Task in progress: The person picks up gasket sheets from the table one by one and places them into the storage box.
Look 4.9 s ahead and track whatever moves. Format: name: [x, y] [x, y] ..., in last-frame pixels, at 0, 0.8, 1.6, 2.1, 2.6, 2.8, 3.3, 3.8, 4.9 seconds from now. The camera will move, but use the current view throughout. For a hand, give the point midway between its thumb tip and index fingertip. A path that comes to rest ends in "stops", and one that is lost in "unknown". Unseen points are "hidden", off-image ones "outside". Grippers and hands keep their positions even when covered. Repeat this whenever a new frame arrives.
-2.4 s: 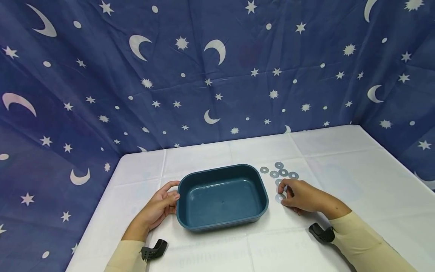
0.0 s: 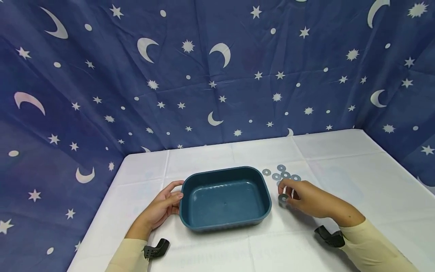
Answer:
round gray metal gasket: [283, 199] [261, 186] [240, 196] [238, 200] stops
right hand: [283, 198] [259, 186] [239, 195] [237, 198] [238, 198] [238, 198] [238, 199] [235, 194] [277, 178]

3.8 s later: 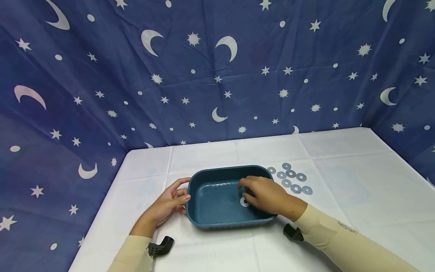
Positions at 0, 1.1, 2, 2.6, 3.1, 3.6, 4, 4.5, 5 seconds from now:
right hand: [240, 193] [284, 177] [303, 181] [305, 184] [305, 189] stops

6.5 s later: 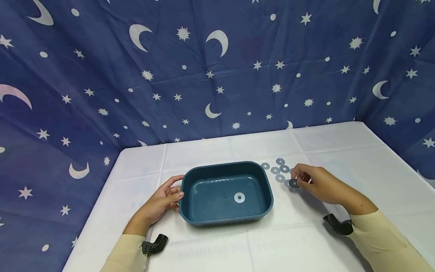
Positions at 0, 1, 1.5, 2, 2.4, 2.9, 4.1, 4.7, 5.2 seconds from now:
round gray metal gasket: [294, 183] [270, 181] [256, 185] [246, 190] [240, 196] [239, 200] [240, 207] stops
right hand: [295, 182] [270, 180] [256, 184] [246, 189] [241, 193] [239, 198] [239, 203] stops

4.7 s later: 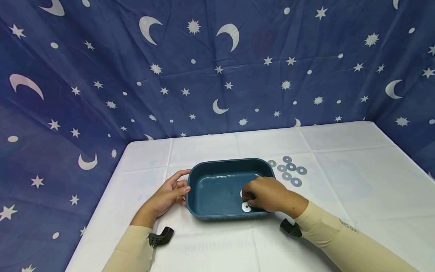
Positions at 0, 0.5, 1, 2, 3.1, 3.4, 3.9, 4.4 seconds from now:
right hand: [246, 202] [244, 200] [250, 189] [290, 183] [294, 182] stops

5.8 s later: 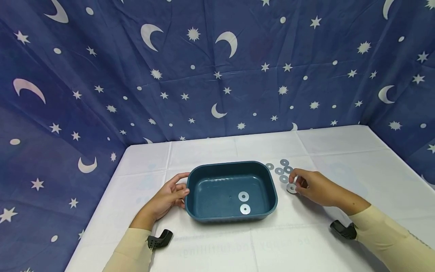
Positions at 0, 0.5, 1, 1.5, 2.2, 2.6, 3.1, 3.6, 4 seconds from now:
round gray metal gasket: [292, 188] [289, 187] [281, 182] [269, 180] [252, 181] [246, 182] [242, 183] stops
right hand: [293, 186] [289, 185] [282, 182] [268, 180] [251, 181] [246, 180] [241, 181] stops

